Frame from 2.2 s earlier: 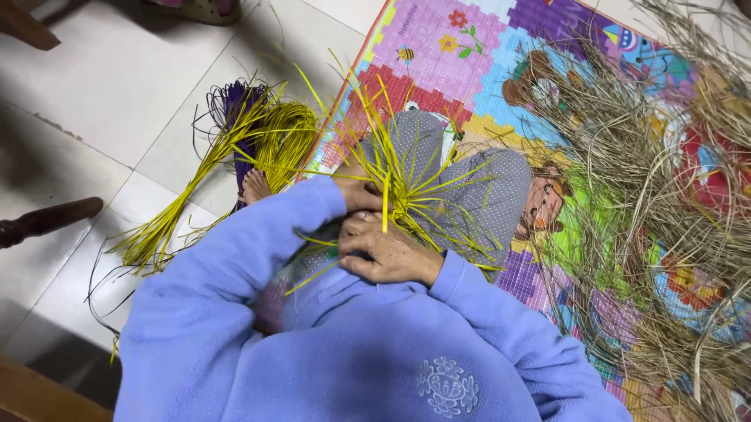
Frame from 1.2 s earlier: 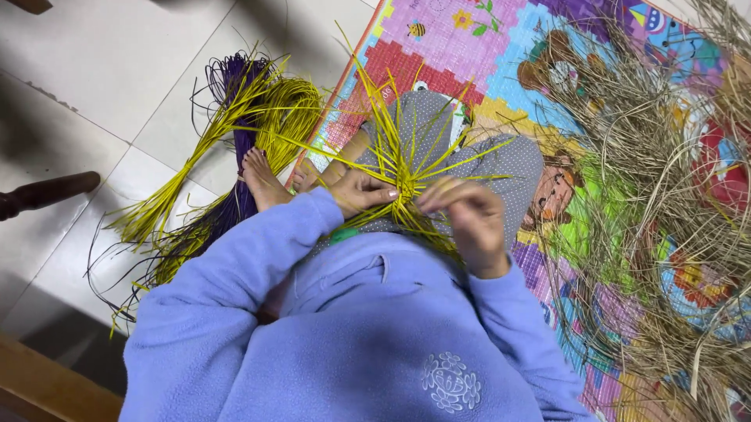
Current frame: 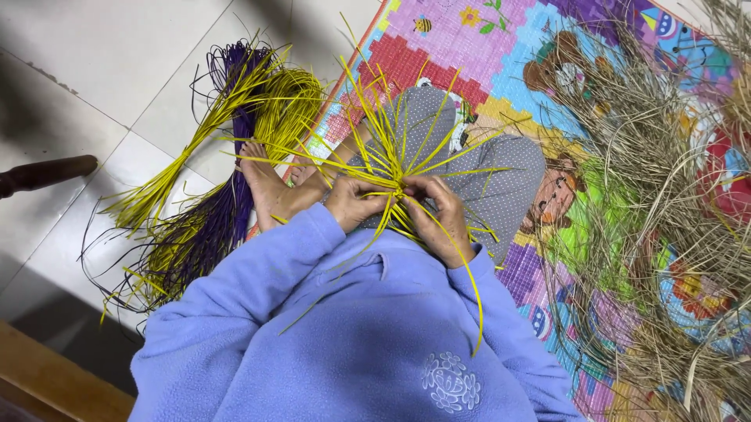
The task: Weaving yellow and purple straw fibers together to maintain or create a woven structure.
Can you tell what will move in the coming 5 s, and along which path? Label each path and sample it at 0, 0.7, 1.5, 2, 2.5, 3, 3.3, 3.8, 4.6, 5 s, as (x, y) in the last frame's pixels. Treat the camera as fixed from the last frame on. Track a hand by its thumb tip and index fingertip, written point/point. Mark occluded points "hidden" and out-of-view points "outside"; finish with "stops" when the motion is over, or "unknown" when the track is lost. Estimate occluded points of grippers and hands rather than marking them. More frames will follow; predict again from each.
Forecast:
yellow woven straw piece: (397, 189) (398, 190) (397, 185) (406, 187) (403, 187) (398, 194) (397, 195) (392, 193) (385, 197) (385, 198)
left hand: (396, 202)/(395, 190) (398, 209)/(387, 204) (401, 202)/(398, 196) (396, 205)/(396, 194) (398, 197)/(397, 196) (394, 193)/(387, 193) (388, 199)/(385, 197) (378, 192)/(376, 192) (303, 181)/(299, 181) (377, 188)/(370, 190)
right hand: (403, 200)/(404, 180) (407, 202)/(398, 198) (402, 197)/(394, 182) (425, 189)/(418, 184) (442, 184)/(424, 192) (394, 235)/(377, 222) (381, 237)/(357, 217) (409, 206)/(404, 192) (393, 203)/(390, 195) (392, 203)/(389, 190)

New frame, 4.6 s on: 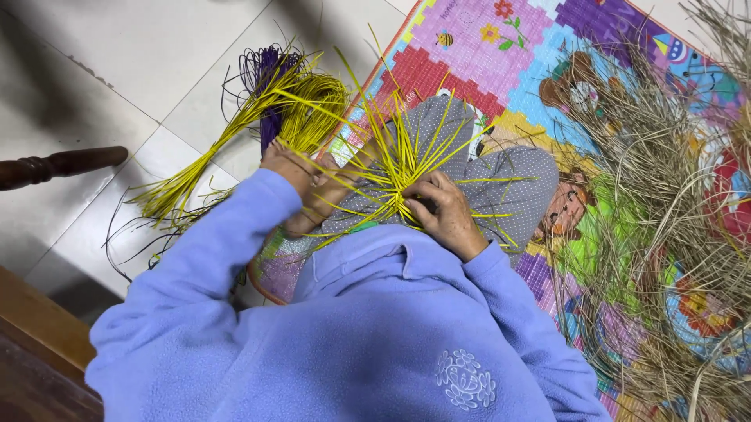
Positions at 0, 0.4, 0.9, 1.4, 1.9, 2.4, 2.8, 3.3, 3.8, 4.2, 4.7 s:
yellow woven straw piece: (400, 198) (399, 200) (405, 197) (409, 194) (412, 191) (412, 192) (411, 194) (413, 198) (421, 189) (423, 184) (429, 196)
left hand: (319, 179)/(315, 179) (392, 190)/(384, 191) (399, 201)/(400, 200) (398, 199)/(403, 199) (406, 205)/(406, 202) (406, 201)/(408, 203) (404, 202)/(406, 202) (407, 199)/(408, 201) (420, 200)/(413, 197) (415, 197)/(412, 194) (415, 197)/(408, 197)
right hand: (408, 204)/(405, 196) (406, 204)/(404, 191) (406, 198)/(408, 196) (412, 203)/(413, 199) (418, 197)/(410, 190) (418, 191)/(415, 187) (418, 190)/(420, 186) (415, 223)/(413, 223) (423, 208)/(423, 191) (425, 199)/(422, 207) (375, 244)/(364, 229)

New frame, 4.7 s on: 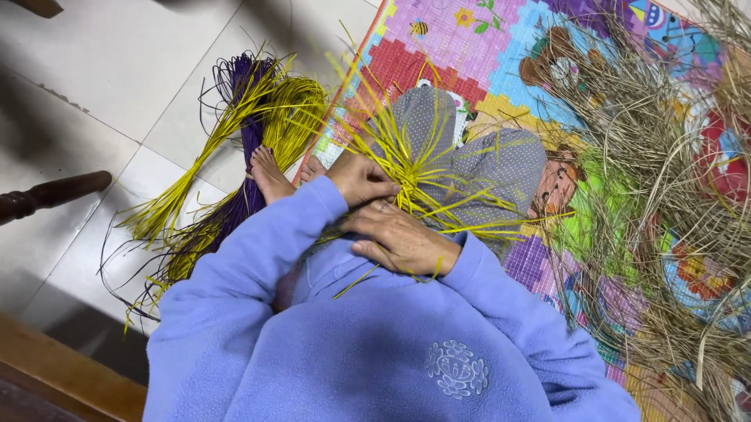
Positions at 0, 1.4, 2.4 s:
right hand: (352, 245)/(341, 230) (404, 193)/(406, 190) (409, 188)/(390, 181)

